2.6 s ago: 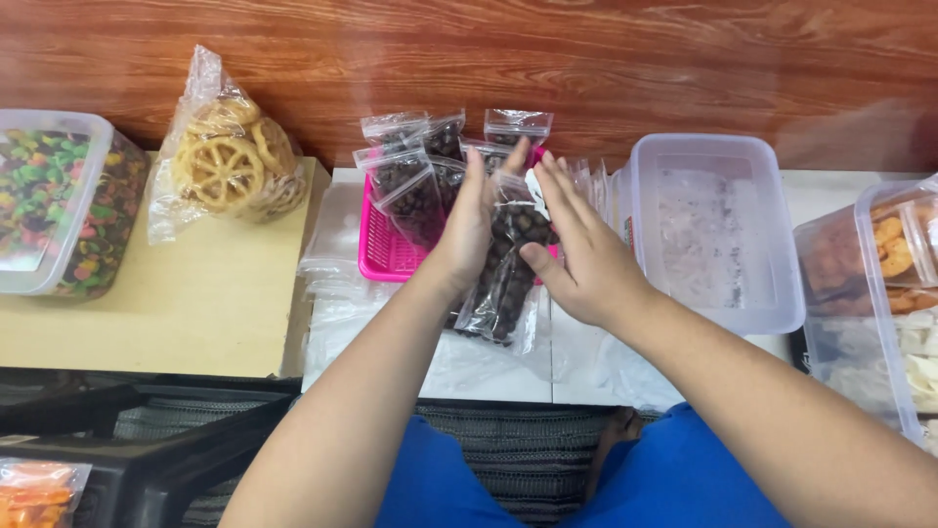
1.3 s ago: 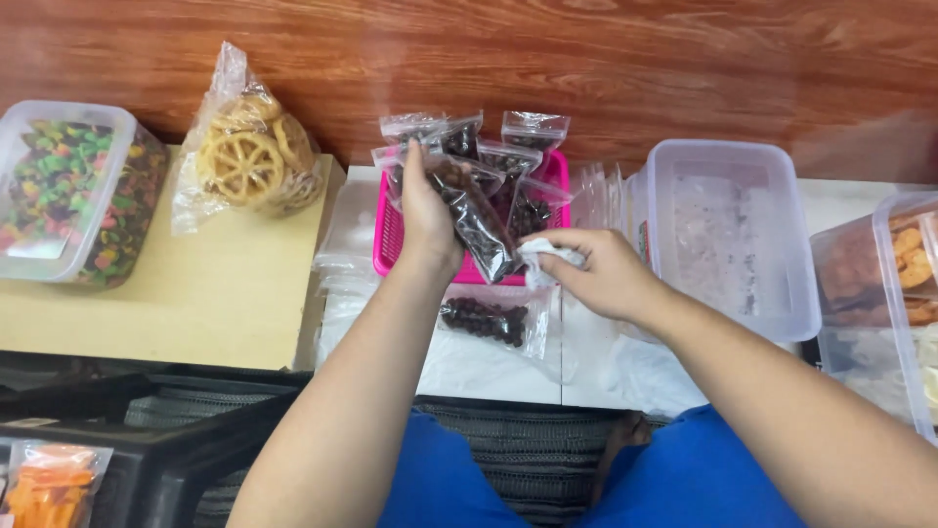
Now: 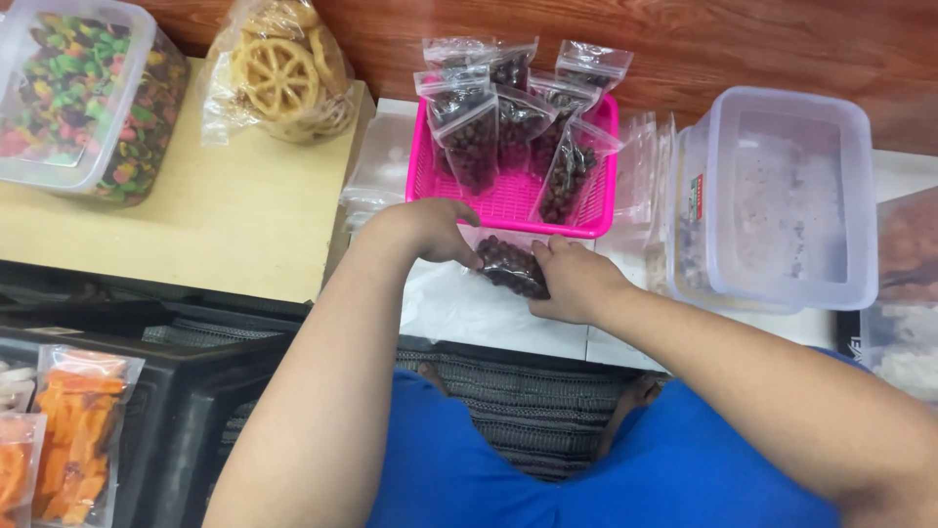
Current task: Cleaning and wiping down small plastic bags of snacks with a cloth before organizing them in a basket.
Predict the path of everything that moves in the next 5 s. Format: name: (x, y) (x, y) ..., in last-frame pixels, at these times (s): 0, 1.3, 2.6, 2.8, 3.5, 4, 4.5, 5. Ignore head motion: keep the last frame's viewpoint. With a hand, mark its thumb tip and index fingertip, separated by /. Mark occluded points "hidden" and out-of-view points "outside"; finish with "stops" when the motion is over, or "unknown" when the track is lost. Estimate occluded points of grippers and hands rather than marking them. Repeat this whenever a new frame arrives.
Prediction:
small white cloth: hidden hidden hidden hidden (613, 151) (637, 136) (667, 129) (652, 130)
zip bag of dark snacks: (511, 267) (523, 273) (522, 296) (519, 303) (536, 306) stops
zip bag of dark snacks: (570, 173) (570, 173) (570, 173) (570, 173) (570, 173) (575, 172) (566, 166) (594, 204)
left hand: (479, 268)/(476, 223) (497, 285)/(477, 248) (496, 315)/(473, 273) (497, 317)/(473, 273) (527, 251)/(484, 243) (529, 207)/(510, 193) (613, 179)/(594, 110) (627, 200)/(635, 125)
right hand: (532, 304)/(540, 250) (557, 303)/(570, 261) (546, 334)/(569, 279) (542, 332)/(557, 281) (598, 157)/(614, 117) (619, 144)/(619, 140) (630, 132)/(631, 109) (644, 169)/(609, 140)

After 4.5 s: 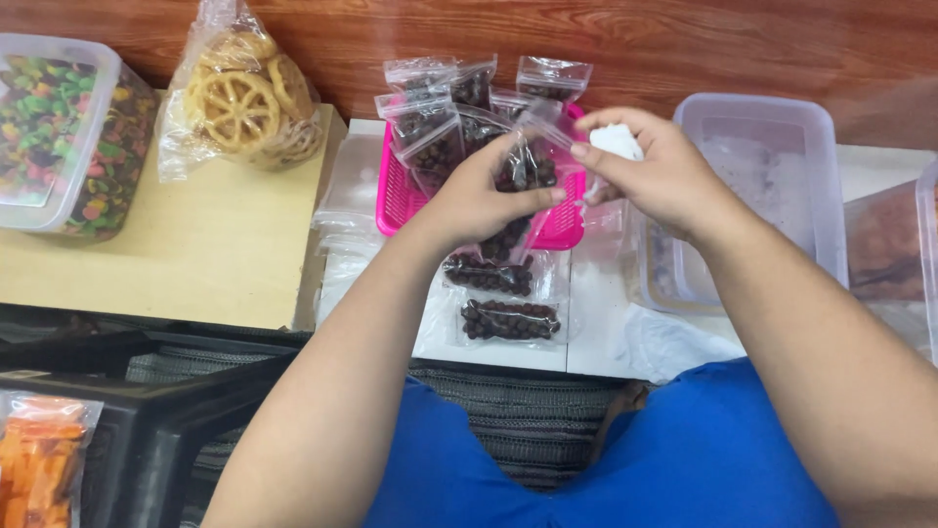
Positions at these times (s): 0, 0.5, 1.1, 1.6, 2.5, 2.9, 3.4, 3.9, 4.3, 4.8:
small white cloth: (614, 144) (599, 145) (550, 185) (603, 155) (578, 141) (597, 131) (587, 146) (580, 135) (563, 165) (520, 228)
zip bag of dark snacks: (520, 183) (558, 218) (550, 200) (556, 198) (567, 206) (565, 211) (561, 208) (561, 205) (548, 203) (539, 168)
left hand: (561, 197)/(542, 128) (585, 213)/(588, 138) (565, 217)/(568, 115) (583, 221)/(582, 130) (593, 211)/(594, 137) (612, 204)/(605, 148) (597, 207)/(595, 147) (600, 208)/(600, 140) (558, 126)/(574, 111) (517, 102)/(528, 82)
right hand: (576, 149)/(579, 125) (595, 183)/(558, 157) (568, 198)/(541, 184) (616, 154)/(606, 94) (596, 150)/(581, 147) (613, 150)/(599, 138) (597, 161)/(584, 150) (596, 147)/(586, 136) (570, 182)/(562, 169) (531, 238)/(523, 234)

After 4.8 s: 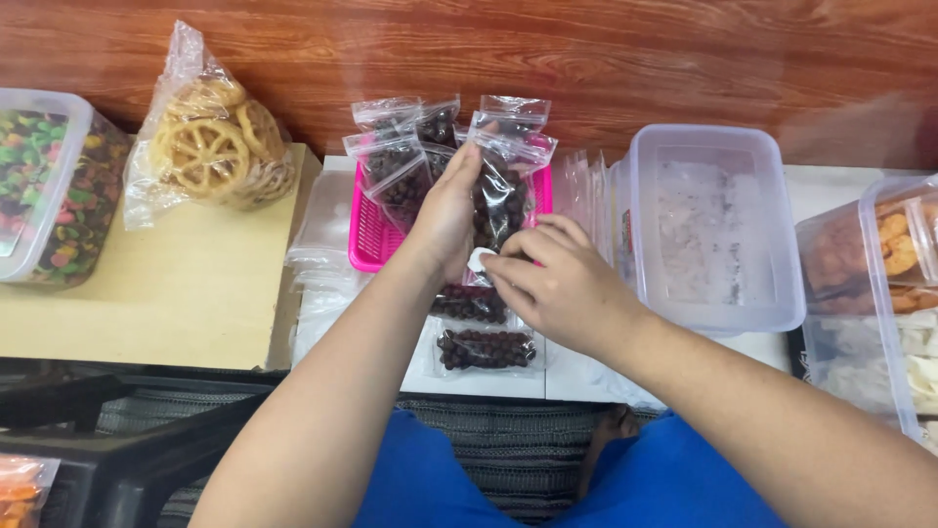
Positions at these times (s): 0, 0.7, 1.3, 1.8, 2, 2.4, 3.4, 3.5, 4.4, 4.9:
small white cloth: (481, 261) (502, 215) (487, 256) (486, 253) (547, 161) (556, 157) (545, 164) (547, 165) (570, 173) (540, 206)
zip bag of dark snacks: (500, 202) (511, 232) (499, 197) (504, 208) (522, 218) (515, 227) (509, 258) (504, 261) stops
left hand: (475, 141)/(487, 121) (502, 151)/(516, 131) (465, 153)/(492, 148) (485, 149)/(504, 139) (504, 146)/(524, 134) (507, 146)/(527, 138) (566, 262)/(567, 226) (568, 259)/(569, 220) (552, 233)/(547, 215) (534, 193)/(534, 208)
right hand: (492, 271)/(484, 267) (512, 229)/(511, 221) (498, 267)/(491, 264) (501, 260)/(492, 257) (561, 174)/(556, 165) (570, 173)/(562, 160) (559, 180)/(549, 168) (562, 180)/(550, 165) (580, 170)/(576, 163) (536, 210)/(528, 190)

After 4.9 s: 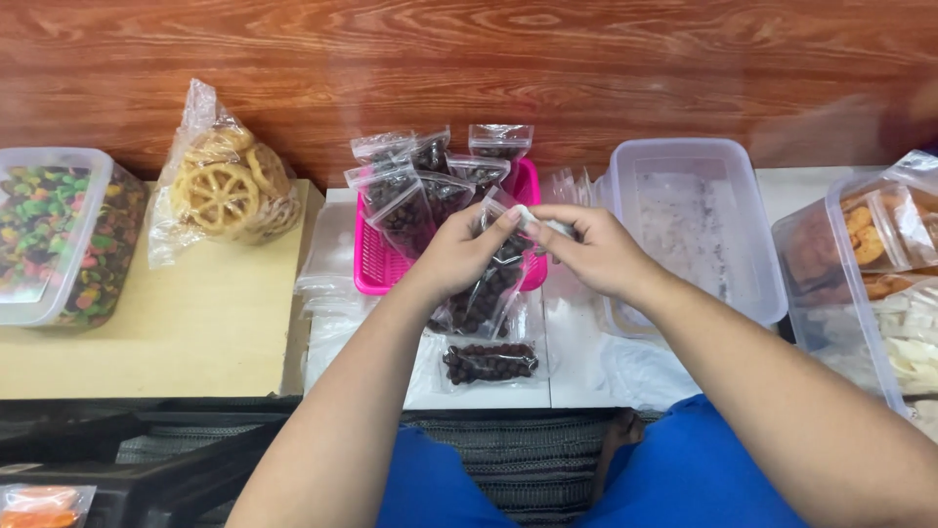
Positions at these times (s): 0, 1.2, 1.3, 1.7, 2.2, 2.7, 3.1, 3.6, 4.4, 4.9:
small white cloth: (528, 221) (517, 213) (519, 203) (505, 206) (497, 219) (496, 210) (492, 255) (492, 281) (495, 284) (444, 331)
zip bag of dark snacks: (494, 273) (507, 259) (510, 267) (503, 278) (495, 289) (496, 279) (483, 272) (487, 260) (497, 303) (461, 334)
left hand: (521, 210)/(523, 225) (568, 277)/(496, 178) (580, 262)/(511, 180) (551, 248)/(510, 183) (532, 230)/(519, 207) (506, 202)/(530, 216) (436, 180)/(498, 195) (449, 159)/(513, 179) (468, 203)/(530, 225) (407, 253)/(469, 240)
right hand: (524, 225)/(516, 208) (564, 214)/(523, 199) (568, 203)/(520, 193) (557, 221)/(501, 209) (524, 249)/(499, 226) (528, 238)/(504, 210) (510, 287)/(493, 260) (484, 298)/(489, 278) (492, 299)/(485, 269) (449, 355)/(436, 322)

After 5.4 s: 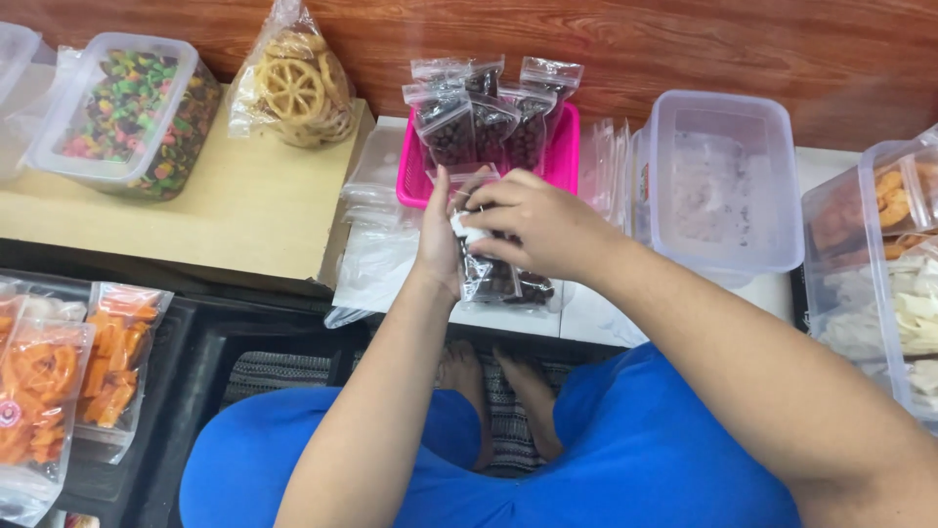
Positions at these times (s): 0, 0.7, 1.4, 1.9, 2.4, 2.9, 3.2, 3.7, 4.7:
small white cloth: (469, 227) (492, 251) (509, 236) (514, 223) (510, 227) (512, 220) (515, 233) (522, 232) (544, 195)
zip bag of dark snacks: (485, 246) (500, 234) (511, 248) (508, 255) (505, 257) (520, 255) (516, 240) (520, 245) (524, 255)
left hand: (442, 166)/(492, 167) (445, 167)/(507, 159) (462, 186)/(513, 189) (463, 191)/(509, 199) (469, 200)/(501, 196) (497, 199)/(520, 202) (490, 194)/(506, 198) (499, 196)/(509, 199) (493, 198)/(510, 206)
right hand: (468, 249)/(467, 224) (495, 273)/(492, 253) (507, 254)/(502, 230) (510, 237)/(507, 212) (508, 243)/(503, 221) (510, 232)/(506, 212) (514, 248)/(507, 228) (523, 247)/(517, 225) (543, 212)/(539, 190)

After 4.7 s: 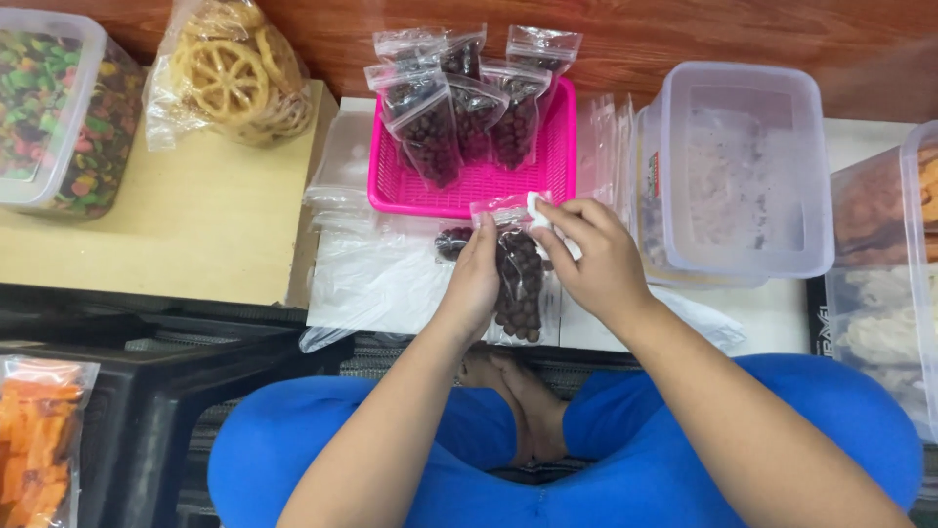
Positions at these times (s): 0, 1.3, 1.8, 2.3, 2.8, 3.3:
small white cloth: (539, 210) (549, 226) (567, 225) (555, 230) (541, 234) (535, 232)
zip bag of dark snacks: (517, 273) (499, 243) (546, 256) (543, 264) stops
zip bag of dark snacks: (427, 138) (427, 138) (427, 138) (427, 138) (424, 137) (442, 152)
left hand: (479, 216)/(498, 216) (452, 194)/(475, 191) (524, 233)/(520, 213) (501, 225)/(481, 205) (423, 156)/(378, 129) (437, 151)/(431, 148)
right hand: (538, 229)/(533, 204) (548, 241)/(545, 215) (569, 233)/(564, 214) (561, 243)/(551, 224) (550, 244)/(540, 229) (543, 243)/(532, 227)

